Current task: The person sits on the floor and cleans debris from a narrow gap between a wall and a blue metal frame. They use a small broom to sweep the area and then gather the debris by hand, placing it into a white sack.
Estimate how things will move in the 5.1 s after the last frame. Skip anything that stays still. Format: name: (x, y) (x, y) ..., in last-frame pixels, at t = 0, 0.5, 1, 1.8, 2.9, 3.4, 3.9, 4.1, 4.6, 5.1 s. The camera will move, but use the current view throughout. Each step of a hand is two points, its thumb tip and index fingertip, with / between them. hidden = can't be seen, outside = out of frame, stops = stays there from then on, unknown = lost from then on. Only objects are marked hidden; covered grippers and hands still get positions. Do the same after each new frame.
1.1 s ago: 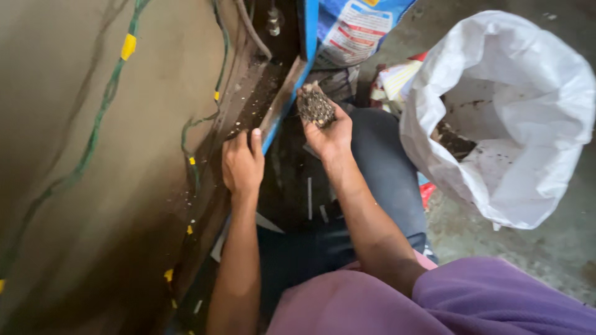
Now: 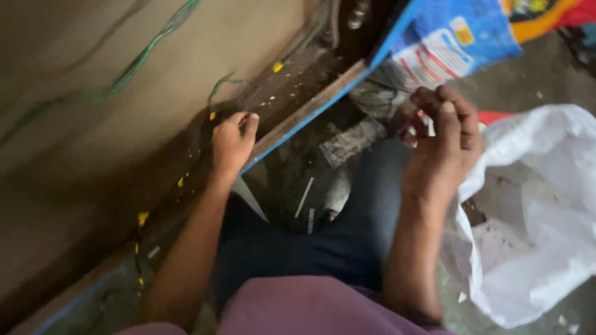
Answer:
left hand: (258, 117)/(252, 116) (286, 127)/(289, 101) (335, 90)/(330, 63) (341, 87)/(336, 64) (337, 92)/(335, 73) (341, 94)/(353, 73) (319, 89)/(329, 69) (333, 85)/(337, 65) (355, 60)/(352, 40) (338, 66)/(346, 51)
right hand: (452, 114)/(449, 101) (357, 138)/(352, 136) (346, 143)/(342, 141) (353, 86)/(344, 78) (358, 73)/(350, 62) (357, 72)/(350, 61) (356, 71)/(350, 61) (356, 70)/(350, 59) (364, 66)/(355, 51) (351, 74)/(348, 63)

